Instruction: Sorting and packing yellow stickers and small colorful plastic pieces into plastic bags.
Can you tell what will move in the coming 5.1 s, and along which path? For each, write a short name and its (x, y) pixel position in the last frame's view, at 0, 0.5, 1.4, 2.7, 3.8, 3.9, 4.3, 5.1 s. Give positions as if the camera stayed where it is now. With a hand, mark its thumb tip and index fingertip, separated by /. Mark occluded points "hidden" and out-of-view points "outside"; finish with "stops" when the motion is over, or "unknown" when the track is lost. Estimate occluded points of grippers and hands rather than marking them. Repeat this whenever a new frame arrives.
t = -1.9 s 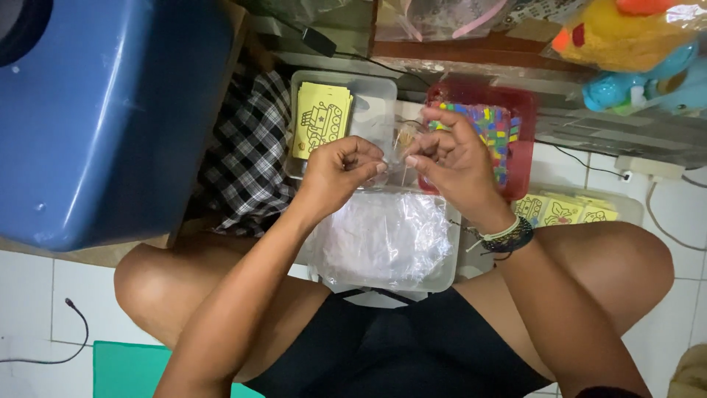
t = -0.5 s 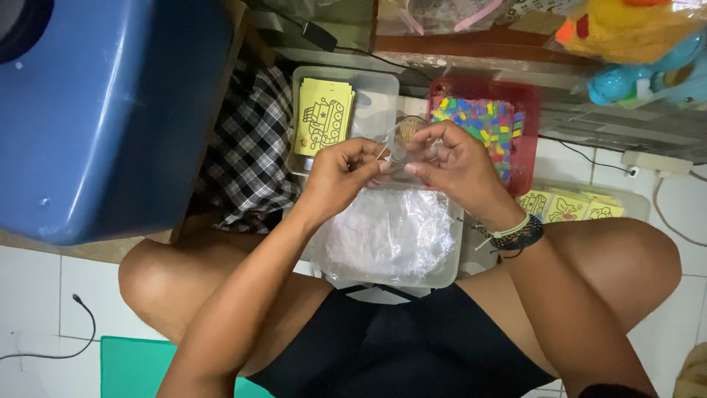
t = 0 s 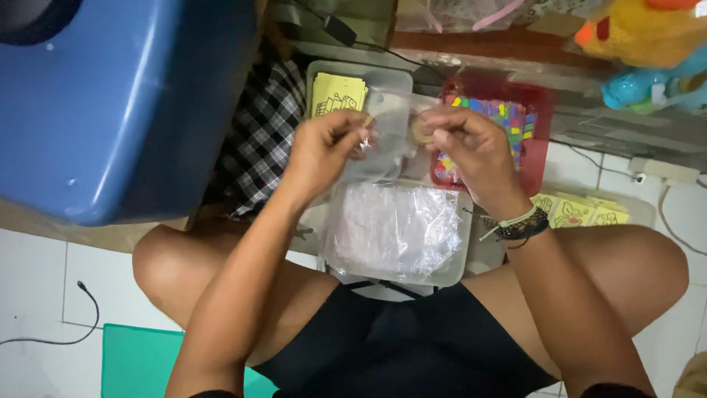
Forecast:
clear plastic bag: (389, 135) (328, 95) (316, 76) (411, 162) (408, 156) (406, 157) (401, 165) (410, 148)
yellow tank sticker card: (337, 97) (337, 97) (327, 124) (463, 104) (417, 151) (412, 155) (401, 171) (409, 166)
wooden toothpick: (367, 122) (293, 79) (284, 77) (391, 150) hidden hidden hidden hidden
left hand: (368, 135)/(374, 120) (296, 97)/(299, 79) (286, 97)/(290, 79) (390, 161)/(398, 152) (390, 161)/(397, 148) (388, 159)/(394, 147) (387, 158)/(392, 145) (393, 162)/(400, 141)
right hand: (432, 133)/(429, 122) (339, 135)/(351, 115) (356, 105)/(353, 82) (499, 111)/(509, 97) (435, 138)/(439, 120) (429, 146)/(432, 122) (423, 162)/(423, 139) (435, 154)/(440, 147)

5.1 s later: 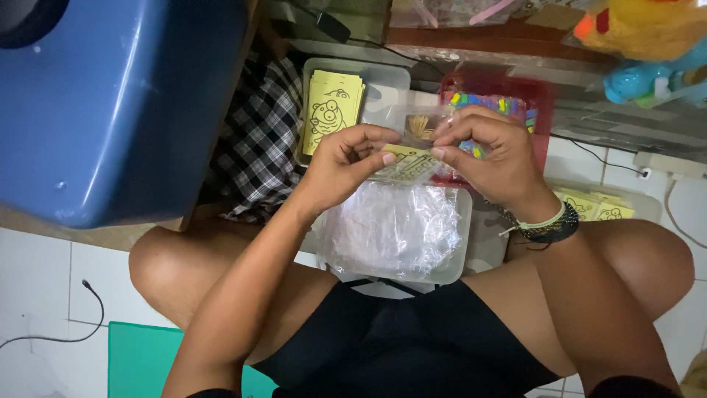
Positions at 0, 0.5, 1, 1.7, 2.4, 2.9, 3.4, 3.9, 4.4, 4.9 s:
clear plastic bag: (407, 146) (412, 140) (399, 131) (379, 112) (386, 118) (401, 146) (406, 149) (401, 135) (397, 144) (400, 134)
yellow tank sticker card: (404, 165) (407, 157) (399, 154) (376, 132) (380, 139) (397, 153) (401, 158) (397, 149) (395, 160) (397, 153)
small strip of colorful plastic pieces: hidden hidden hidden hidden hidden (452, 124) (423, 140) (406, 161) (410, 162) (407, 168)
left hand: (391, 160)/(397, 139) (388, 162)/(398, 148) (389, 156)/(391, 148) (372, 135)/(367, 125) (372, 140)/(371, 131) (383, 156)/(381, 150) (387, 162)/(390, 152) (379, 152)/(383, 141) (392, 149)/(396, 137) (385, 150)/(369, 90)
right hand: (431, 152)/(436, 145) (442, 141)/(470, 75) (424, 150)/(440, 157) (470, 154)/(486, 138) (482, 140)/(496, 121) (471, 131)/(481, 117) (436, 133)/(438, 126) (429, 142)/(447, 87) (428, 136)/(426, 145) (445, 120)/(440, 140)

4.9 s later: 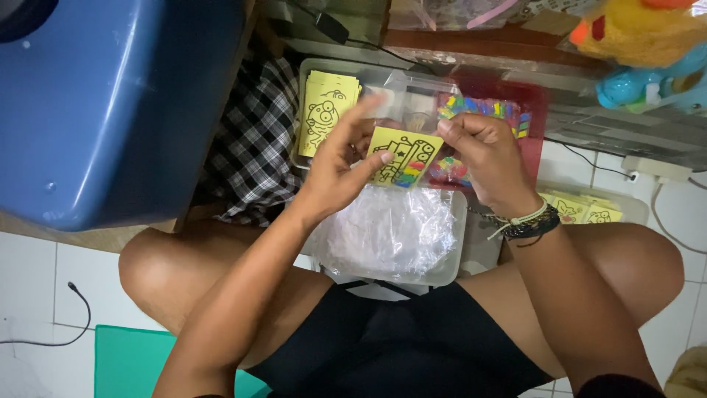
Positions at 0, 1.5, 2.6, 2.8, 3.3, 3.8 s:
clear plastic bag: (404, 138) (392, 151) (606, 234) (630, 243) (548, 265) (555, 262)
yellow tank sticker card: (401, 158) (392, 151) (606, 233) (629, 242) (547, 265) (554, 261)
small strip of colorful plastic pieces: (411, 172) (407, 167) (613, 250) (636, 260) hidden hidden
left hand: (390, 155)/(376, 94) (372, 137)/(371, 143) (373, 201)/(380, 182) (357, 210)/(373, 189) (363, 209)/(372, 185) (355, 212)/(365, 189)
right hand: (449, 125)/(444, 145) (422, 144)/(427, 139) unknown

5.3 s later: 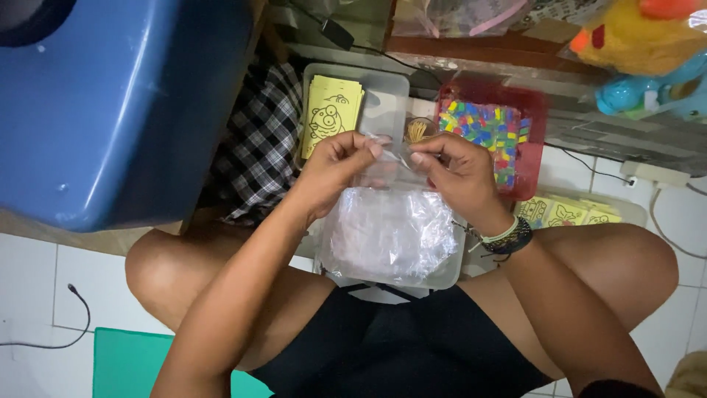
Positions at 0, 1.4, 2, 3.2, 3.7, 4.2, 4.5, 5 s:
clear plastic bag: (387, 161) (403, 174) (402, 178) (320, 73) (394, 136) (427, 167) (410, 164) (410, 170)
yellow fish sticker card: (331, 115) (331, 115) (331, 115) (341, 124) (494, 98) (456, 115) (458, 106) (446, 118)
left hand: (378, 152)/(375, 152) (390, 170)/(392, 161) (393, 173)/(395, 159) (311, 97)/(307, 81) (390, 160)/(391, 149) (410, 173)/(413, 157) (405, 172)/(412, 157) (401, 158)/(405, 157)
right hand: (412, 157)/(411, 147) (417, 166)/(417, 147) (412, 181)/(411, 169) (362, 129)/(357, 114) (537, 106)/(543, 100) (493, 115)/(501, 117) (493, 105)/(498, 104) (480, 112)/(484, 107)

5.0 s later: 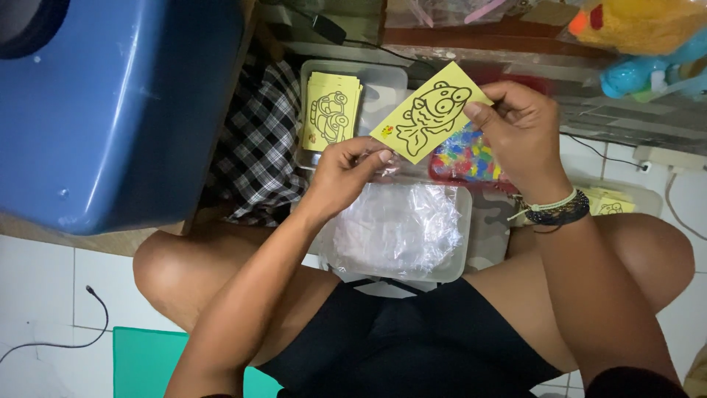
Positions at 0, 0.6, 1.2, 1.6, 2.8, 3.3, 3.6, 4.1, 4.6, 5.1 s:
clear plastic bag: (398, 166) (401, 166) (398, 164) (394, 165) (405, 171) (401, 172) (401, 172) (399, 171) (390, 180) (387, 179)
yellow fish sticker card: (432, 113) (439, 107) (438, 107) (435, 118) (437, 113) (430, 119) (425, 126) (407, 147) (391, 175) (387, 183)
left hand: (388, 154)/(393, 153) (381, 145)/(397, 148) (380, 148)/(390, 143) (366, 135)/(386, 145) (387, 156)/(394, 147) (389, 158)/(391, 143) (387, 158)/(389, 144) (388, 163)/(389, 152) (384, 156)/(385, 148) (389, 157)/(386, 131)
right hand: (466, 105)/(470, 101) (474, 102)/(476, 89) (474, 105)/(478, 91) (470, 107)/(471, 96) (476, 106)/(476, 95) (464, 107)/(464, 97) (459, 111)/(457, 100) (435, 128)/(431, 114) (409, 170)/(403, 146) (412, 163)/(408, 153)

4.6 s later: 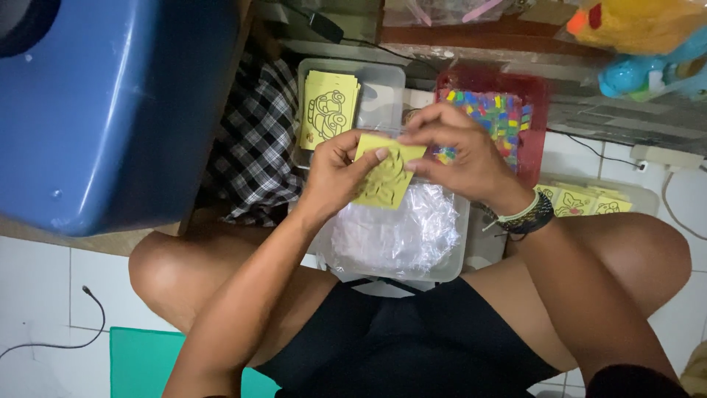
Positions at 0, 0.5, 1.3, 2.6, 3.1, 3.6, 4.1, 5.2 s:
clear plastic bag: (387, 177) (384, 176) (398, 143) (357, 106) (370, 116) (365, 112) (362, 111) (369, 115)
yellow fish sticker card: (388, 171) (384, 179) (387, 159) (351, 132) (363, 138) (358, 136) (355, 135) (361, 140)
wooden toothpick: hidden hidden hidden hidden (449, 105) (431, 113) hidden hidden
left hand: (381, 153)/(382, 144) (386, 154)/(382, 128) (380, 158)/(380, 148) (348, 128)/(343, 130) (356, 138)/(354, 130) (355, 134)/(350, 131) (351, 134)/(347, 129) (359, 136)/(353, 136)
right hand: (406, 166)/(400, 142) (409, 160)/(405, 149) (441, 125)/(441, 114) (420, 137)/(425, 138) (465, 100)/(467, 96) (433, 120)/(437, 114) (466, 142)/(469, 139) (445, 136)/(448, 117)

